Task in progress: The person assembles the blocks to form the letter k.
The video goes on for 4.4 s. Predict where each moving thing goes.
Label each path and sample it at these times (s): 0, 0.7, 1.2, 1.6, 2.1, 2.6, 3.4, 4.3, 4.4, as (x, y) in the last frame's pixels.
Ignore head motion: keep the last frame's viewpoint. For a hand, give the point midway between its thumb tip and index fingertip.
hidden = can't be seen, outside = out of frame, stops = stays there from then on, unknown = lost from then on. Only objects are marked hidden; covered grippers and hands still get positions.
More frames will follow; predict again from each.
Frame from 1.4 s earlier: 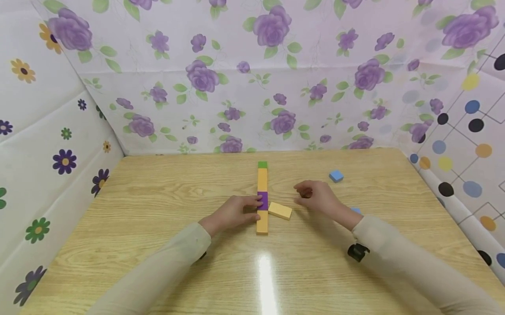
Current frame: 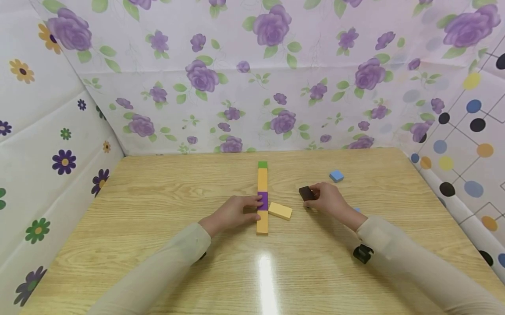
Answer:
dark brown rectangular block: (307, 194) (305, 196) (300, 190) (293, 188) (285, 189) (281, 192) stops
right hand: (303, 194) (301, 196) (296, 190) (287, 188) (279, 189) (275, 191) stops

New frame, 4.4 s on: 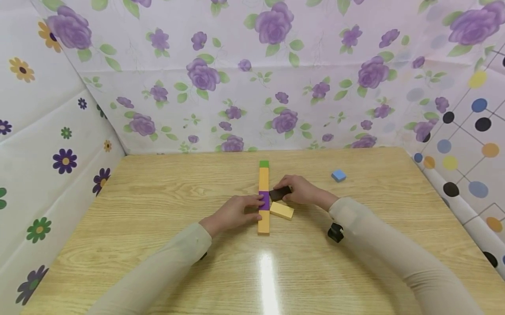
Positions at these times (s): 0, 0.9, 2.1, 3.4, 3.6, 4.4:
small blue square block: (339, 175) (339, 175) (339, 175) (338, 175) (337, 175) (323, 173)
right hand: (274, 193) (284, 181) (336, 168) (331, 174) (331, 174) (317, 173)

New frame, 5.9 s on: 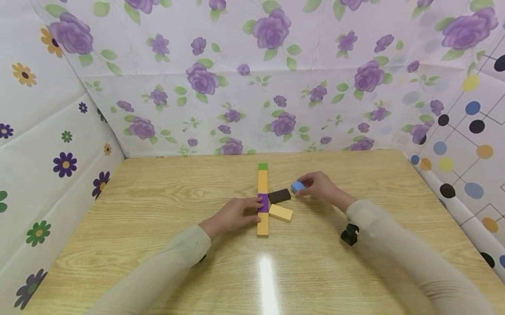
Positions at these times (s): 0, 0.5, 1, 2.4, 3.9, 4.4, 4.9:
right hand: (293, 187) (291, 188) (292, 188) (292, 187) (293, 186) (306, 180) (327, 180)

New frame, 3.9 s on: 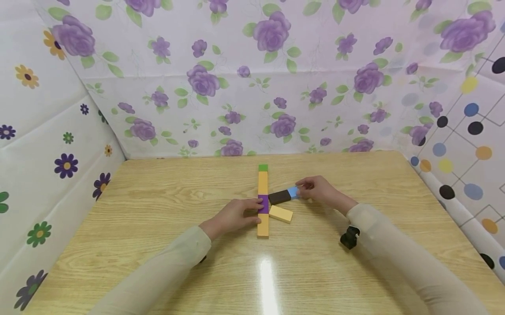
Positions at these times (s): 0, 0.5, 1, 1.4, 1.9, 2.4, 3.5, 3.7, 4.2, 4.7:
small blue square block: hidden (355, 218) (355, 218) (355, 218) (355, 218) (355, 218) (352, 218) (351, 217) (344, 214) (332, 209)
right hand: (293, 187) (306, 181) (327, 181) (340, 186) (348, 197) (349, 207) (345, 215) (345, 215) (339, 212) (328, 208)

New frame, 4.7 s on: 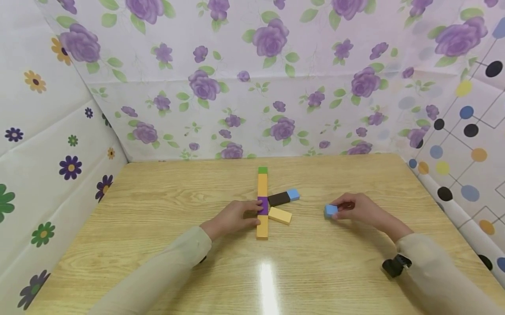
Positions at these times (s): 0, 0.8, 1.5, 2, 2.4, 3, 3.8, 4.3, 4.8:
small blue square block: (331, 211) (316, 211) (306, 216) (302, 219) (301, 219) (299, 220) stops
right hand: (327, 209) (311, 209) (302, 215) (298, 217) (297, 218) (295, 219) stops

